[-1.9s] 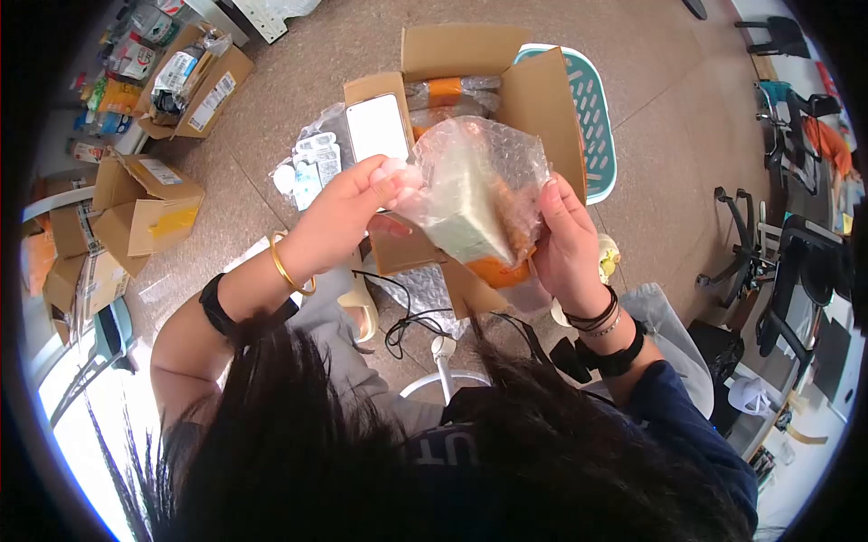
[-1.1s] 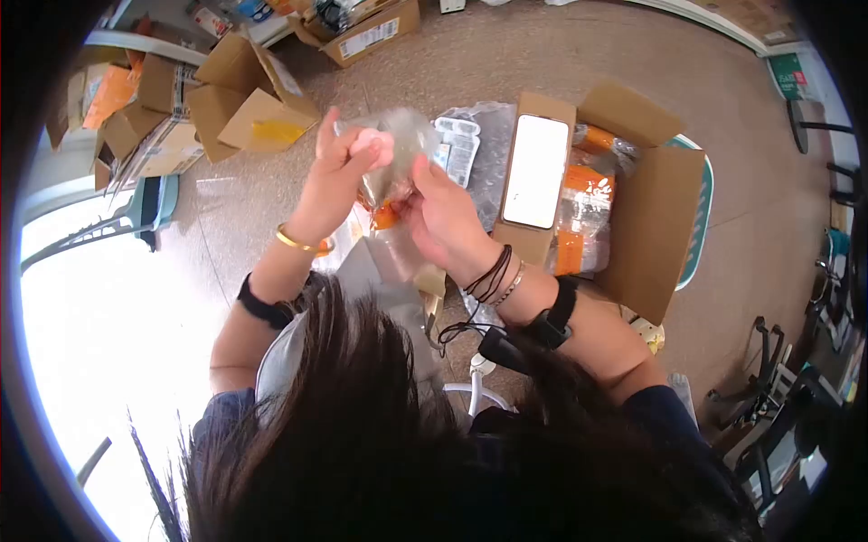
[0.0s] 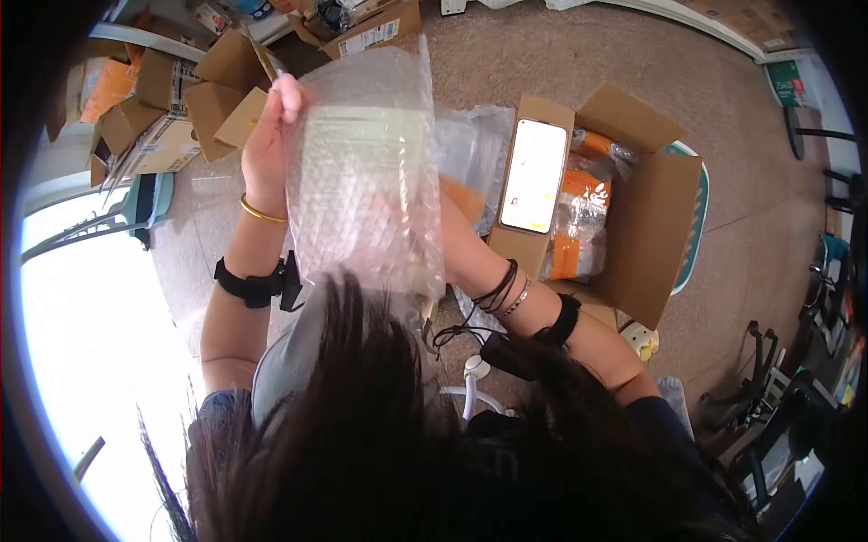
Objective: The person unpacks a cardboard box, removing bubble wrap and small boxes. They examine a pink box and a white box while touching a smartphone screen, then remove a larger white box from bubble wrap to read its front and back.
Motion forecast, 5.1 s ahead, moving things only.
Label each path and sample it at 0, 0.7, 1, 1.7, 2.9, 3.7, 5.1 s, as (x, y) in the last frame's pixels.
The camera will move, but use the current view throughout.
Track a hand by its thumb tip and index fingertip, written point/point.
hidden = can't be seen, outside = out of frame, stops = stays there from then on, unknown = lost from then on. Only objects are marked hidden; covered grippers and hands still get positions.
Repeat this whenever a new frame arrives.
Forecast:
pink and pale green cosmetics box: (364, 192) (525, 195) (586, 224) (608, 240) (604, 243) stops
small pink box cutter: (289, 95) (298, 169) (374, 148) (502, 220) (507, 180) (506, 218) (510, 226)
left hand: (271, 95)/(286, 111) (302, 170)/(299, 158) (373, 154)/(381, 149) (500, 220)/(528, 197) (503, 187)/(533, 167) (500, 223)/(500, 212) (505, 231)/(518, 216)
right hand: (379, 202)/(373, 177) (552, 203)/(532, 174) (611, 231)/(595, 206) (633, 242)/(619, 228) (627, 243)/(615, 229) stops

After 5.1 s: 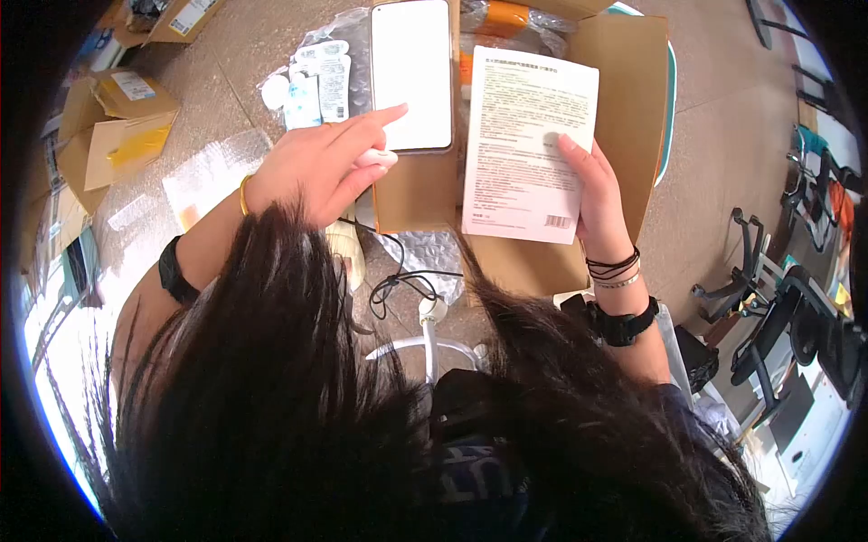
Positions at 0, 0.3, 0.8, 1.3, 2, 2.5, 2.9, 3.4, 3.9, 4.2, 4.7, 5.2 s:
pink and pale green cosmetics box: (529, 145) (534, 136) (533, 135) (633, 138) (629, 141) (623, 139) (622, 139) (616, 140) (614, 134) (609, 130) (601, 130) (592, 134)
small pink box cutter: (377, 159) (378, 158) (373, 162) (375, 170) (371, 174) (371, 175) (369, 181) (370, 187) stops
left hand: (372, 169)/(387, 140) (372, 168)/(384, 141) (368, 170)/(370, 153) (375, 172)/(371, 162) (372, 176)/(370, 166) (374, 181)/(374, 168) (376, 185)/(371, 174) (372, 189)/(375, 178) (374, 193)/(370, 178) stops
right hand: (566, 139)/(547, 116) (573, 129)/(548, 114) (575, 130)/(544, 115) (612, 115)/(551, 102) (620, 129)/(569, 113) (607, 118)/(560, 91) (609, 117)/(556, 84) (600, 115)/(555, 93) (594, 119)/(543, 111) (599, 121)/(550, 135) (595, 117)/(526, 119) (579, 122)/(527, 140)

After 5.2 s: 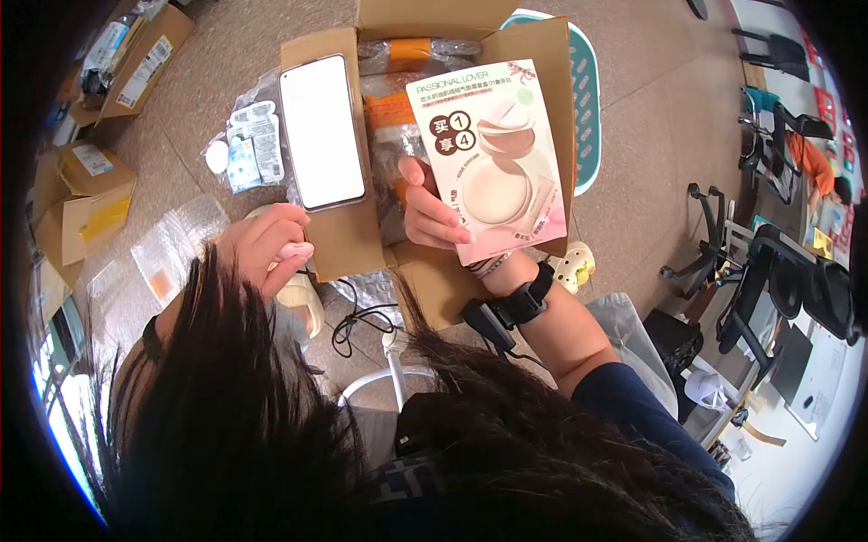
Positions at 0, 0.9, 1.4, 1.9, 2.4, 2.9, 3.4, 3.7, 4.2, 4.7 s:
pink and pale green cosmetics box: (488, 160) (462, 171) (455, 175) (455, 173) (455, 169) (458, 169) stops
small pink box cutter: (296, 251) (296, 220) (302, 221) (305, 221) (306, 238) (270, 263) (271, 265) (273, 260) (270, 256) (274, 246)
left hand: (302, 252)/(293, 243) (299, 228)/(291, 218) (305, 227)/(296, 217) (307, 229)/(298, 219) (310, 244)/(303, 234) (275, 273)/(276, 269) (270, 278)/(282, 268) (270, 275)/(280, 266) (275, 266)/(278, 263) (277, 254)/(282, 246)
right hand: (475, 151)/(424, 181) (463, 160)/(408, 194) (460, 163)/(404, 199) (459, 162)/(404, 198) (456, 156)/(405, 200) (456, 154)/(409, 201) (457, 152)/(411, 198) (459, 149)/(410, 195) (455, 156)/(410, 192) (456, 155)/(416, 190)

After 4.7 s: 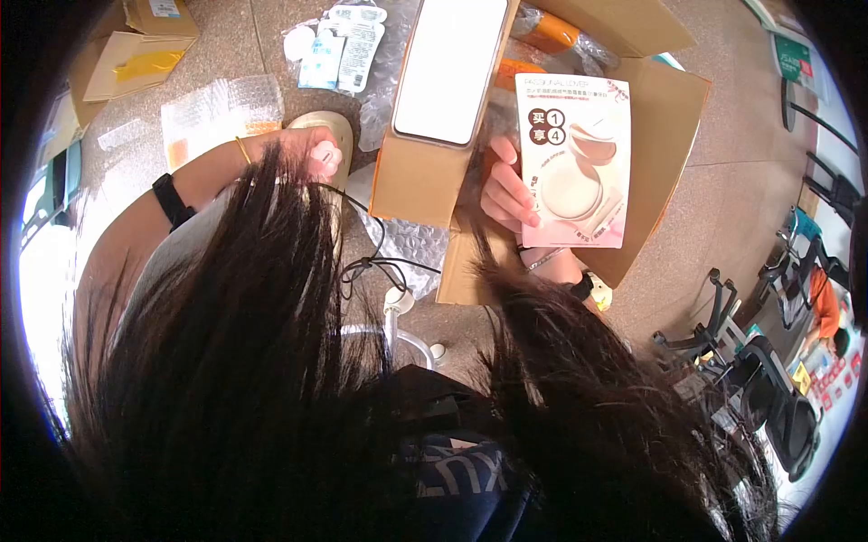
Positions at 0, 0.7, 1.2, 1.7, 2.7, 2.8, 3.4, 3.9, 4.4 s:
left hand: (326, 165)/(334, 159) (330, 141)/(324, 152) (328, 146)/(327, 152) (333, 143)/(325, 151) (330, 148)/(321, 152) (331, 149)/(323, 152) (333, 145)/(324, 153) stops

